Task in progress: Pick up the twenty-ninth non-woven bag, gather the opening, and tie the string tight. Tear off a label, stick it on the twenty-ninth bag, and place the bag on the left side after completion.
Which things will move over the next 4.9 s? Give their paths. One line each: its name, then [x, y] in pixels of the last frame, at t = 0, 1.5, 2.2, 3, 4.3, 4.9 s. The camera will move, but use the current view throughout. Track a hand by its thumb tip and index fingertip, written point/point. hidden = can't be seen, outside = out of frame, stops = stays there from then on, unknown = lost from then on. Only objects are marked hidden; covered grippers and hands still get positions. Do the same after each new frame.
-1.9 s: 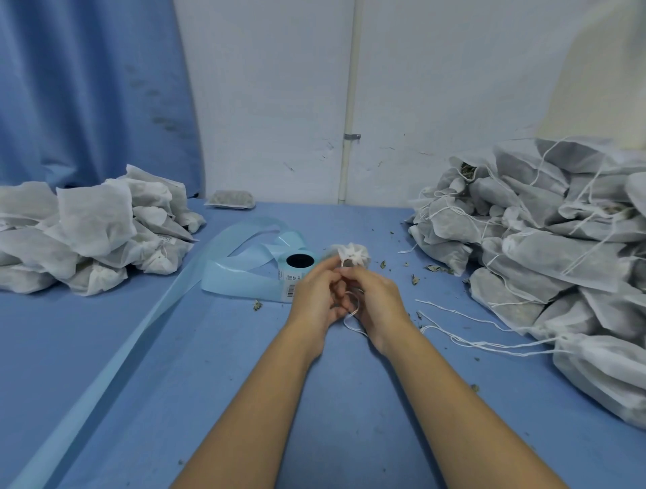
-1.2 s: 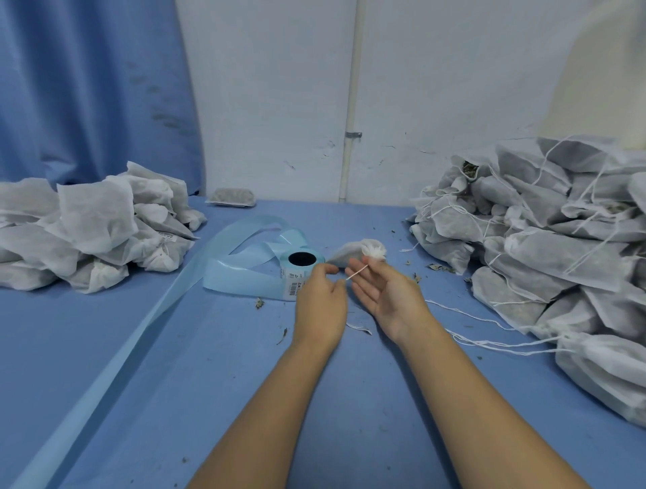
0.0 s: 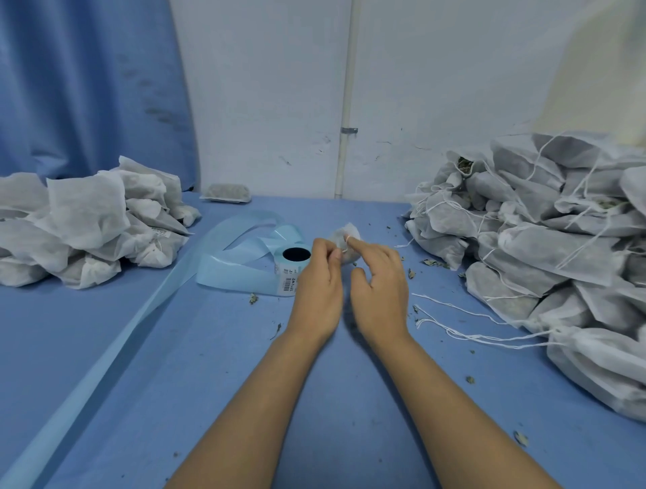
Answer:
white non-woven drawstring bag: [345, 244] [338, 266] [339, 267] [323, 253] [296, 256] [301, 289]
left hand: [336, 246]/[341, 259] [317, 256]/[326, 261] [335, 282]/[342, 267] [292, 227]/[299, 229] [287, 256]/[286, 250] [284, 274]/[280, 285]
right hand: [359, 269]/[346, 235] [356, 257]/[346, 244] [361, 243]/[358, 225] [345, 257]/[348, 250] [323, 280]/[320, 262] [335, 275]/[331, 276]

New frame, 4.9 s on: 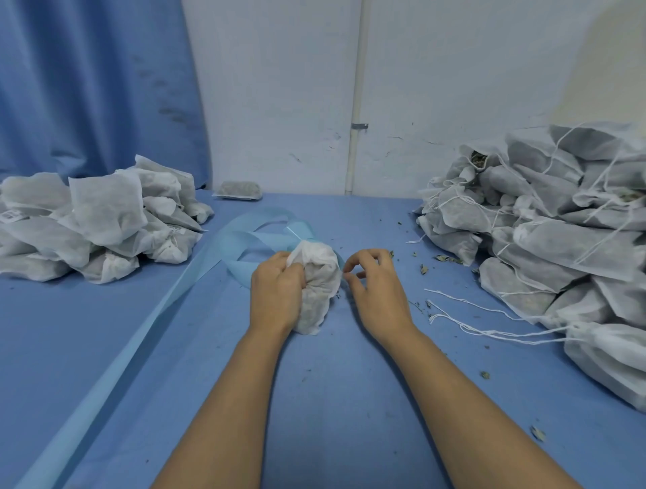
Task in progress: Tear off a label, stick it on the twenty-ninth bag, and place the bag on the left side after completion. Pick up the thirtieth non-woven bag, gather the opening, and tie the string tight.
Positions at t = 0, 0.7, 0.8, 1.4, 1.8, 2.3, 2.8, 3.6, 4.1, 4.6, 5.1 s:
white non-woven drawstring bag: [314, 284] [309, 290] [309, 287] [308, 285] [307, 273] [308, 240] [300, 235] [335, 228] [335, 232] [173, 251] [173, 251]
label roll with blue backing strip: hidden [329, 265] [333, 267] [335, 272] [330, 259] [310, 254] stops
white barcode label: hidden hidden hidden [353, 271] [360, 263] [320, 244] [313, 256] [339, 248] [343, 246] hidden hidden
left hand: [297, 270]/[293, 280] [298, 284]/[308, 281] [300, 281]/[319, 273] [301, 282]/[319, 271] [295, 269]/[297, 265] [314, 240]/[314, 232] [305, 230]/[308, 225] [330, 226]/[336, 254] [331, 236]/[336, 260] [284, 226]/[254, 211] [373, 229]/[389, 218]
right hand: [347, 270]/[343, 272] [338, 279]/[342, 251] [335, 280]/[340, 254] [358, 266]/[347, 261] [370, 258]/[360, 253] [327, 251]/[325, 244] [315, 269]/[311, 259] [346, 239]/[346, 246] [355, 238]/[344, 249] [362, 257]/[350, 256] [436, 228]/[451, 213]

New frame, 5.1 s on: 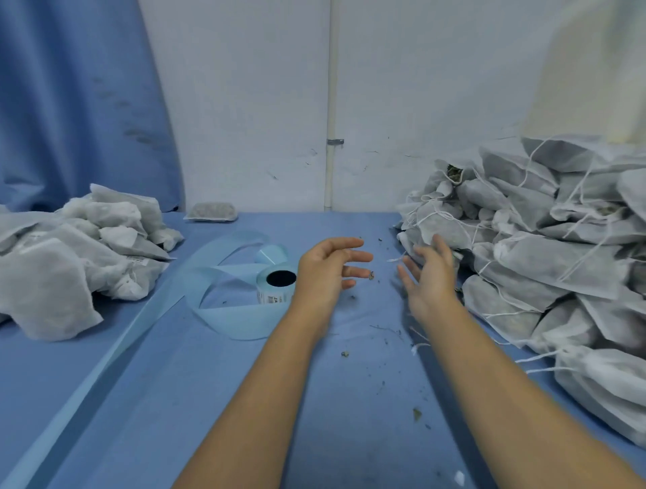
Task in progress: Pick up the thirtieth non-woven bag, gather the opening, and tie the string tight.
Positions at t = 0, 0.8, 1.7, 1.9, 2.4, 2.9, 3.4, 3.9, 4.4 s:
white non-woven drawstring bag: [436, 242] [353, 255] [375, 266] [388, 263] [342, 288] [344, 273] [346, 276] [349, 273] [345, 262]
left hand: [347, 254]/[363, 243] [320, 244]/[317, 257] [344, 304]/[343, 289] [326, 301]/[331, 291] [343, 295]/[341, 323] [337, 310]/[351, 292] [331, 310]/[344, 300] [328, 292]/[329, 308] [343, 276]/[348, 270]
right hand: [415, 248]/[430, 231] [393, 271]/[390, 274] [385, 264]/[388, 260] [398, 263]/[403, 260] [380, 270]/[389, 269] [340, 293]/[334, 303] [344, 291]/[335, 288] [368, 282]/[358, 291] [356, 281]/[340, 277]

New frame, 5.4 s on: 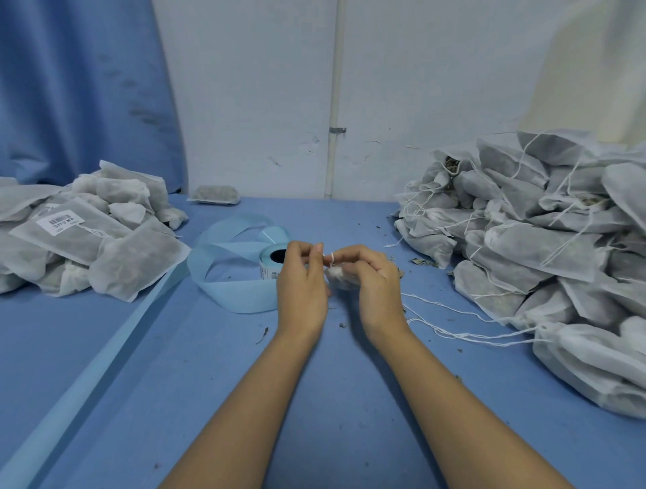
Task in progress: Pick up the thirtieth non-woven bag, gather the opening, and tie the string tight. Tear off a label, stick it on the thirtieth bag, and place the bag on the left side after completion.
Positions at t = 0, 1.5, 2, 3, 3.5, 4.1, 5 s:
white non-woven drawstring bag: [341, 275] [348, 276] [349, 270] [304, 242] [299, 239] [299, 276] [291, 300]
label roll with blue backing strip: [275, 264] [275, 264] [275, 264] hidden hidden hidden [300, 264]
left hand: [317, 242]/[322, 255] [339, 268]/[341, 268] [341, 263]/[334, 255] [263, 228]/[276, 218] [314, 232]/[292, 234] [277, 260]/[277, 273] [281, 297]/[270, 292]
right hand: [343, 265]/[327, 258] [361, 243]/[371, 231] [369, 241]/[372, 224] [328, 258]/[330, 256] [324, 256]/[325, 256] [334, 281]/[329, 286] [305, 291]/[305, 260]

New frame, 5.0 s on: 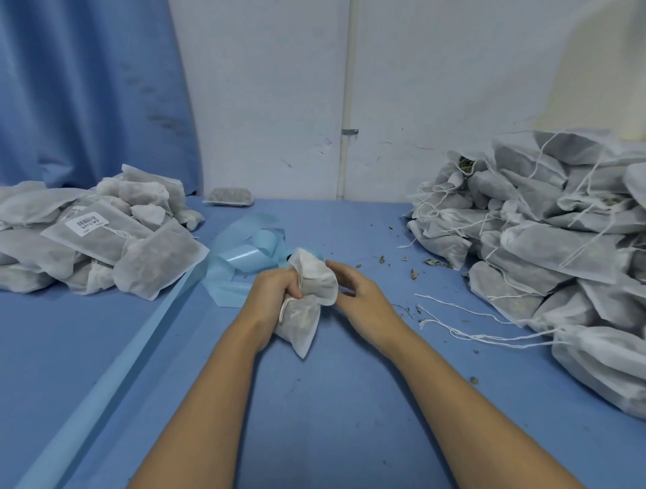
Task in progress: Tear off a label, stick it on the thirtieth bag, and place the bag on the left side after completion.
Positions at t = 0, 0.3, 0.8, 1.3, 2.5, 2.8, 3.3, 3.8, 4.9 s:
white non-woven drawstring bag: [307, 299] [274, 285] [285, 283] [311, 295] [314, 297] [308, 291] [297, 267] [298, 266] [319, 252]
label roll with blue backing strip: [315, 264] [304, 272] [320, 266] [325, 264] stops
white barcode label: hidden hidden hidden hidden hidden [344, 276] [342, 261] [322, 284] [330, 269]
left hand: [297, 297]/[287, 291] [255, 271]/[254, 285] [267, 274]/[263, 281] [300, 290]/[293, 295] [305, 295]/[299, 292] [300, 284]/[284, 283] [299, 264]/[295, 248] [302, 267]/[300, 252] [326, 240]/[322, 246]
right hand: [320, 291]/[319, 260] [320, 292]/[316, 244] [314, 266]/[320, 260] [331, 279]/[323, 263] [340, 278]/[345, 279] [340, 276]/[347, 278] [343, 261]/[350, 259] [322, 279]/[316, 267] [321, 261]/[331, 255]

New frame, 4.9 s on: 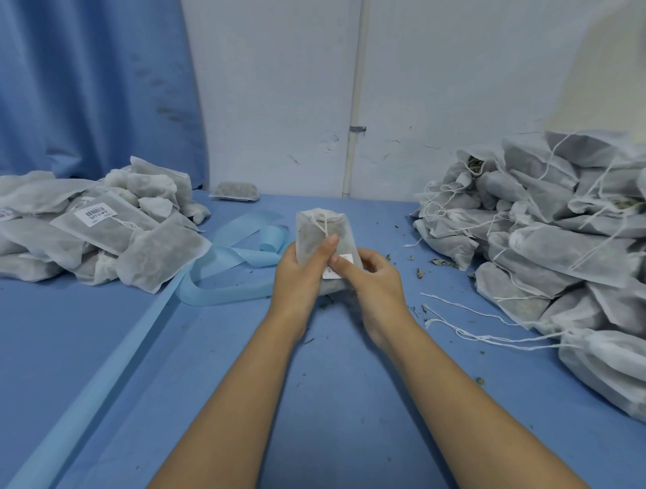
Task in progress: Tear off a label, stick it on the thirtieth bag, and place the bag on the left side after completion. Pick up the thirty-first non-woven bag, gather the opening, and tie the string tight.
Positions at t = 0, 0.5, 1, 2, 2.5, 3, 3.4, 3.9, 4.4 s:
white non-woven drawstring bag: [326, 248] [334, 242] [307, 234] [122, 197] stops
white non-woven drawstring bag: [447, 239] [447, 239] [447, 239] [447, 239] [447, 239] [446, 234] [384, 218] [367, 245] [381, 243]
white barcode label: [337, 266] [341, 254] [316, 250] [137, 198] stops
left hand: [334, 237]/[330, 242] [328, 241]/[331, 262] [301, 235]/[307, 259] [196, 194]/[212, 192] [350, 216]/[367, 220] [349, 215]/[367, 221] [347, 214]/[362, 229] [367, 239]/[338, 215] [349, 244]/[350, 216]
right hand: [328, 257]/[339, 252] [348, 242]/[346, 250] [325, 245]/[315, 243] [270, 231]/[256, 220] [425, 247]/[426, 233] [430, 251]/[430, 226] [404, 232]/[381, 222] [373, 230]/[365, 241] [388, 249]/[396, 236]

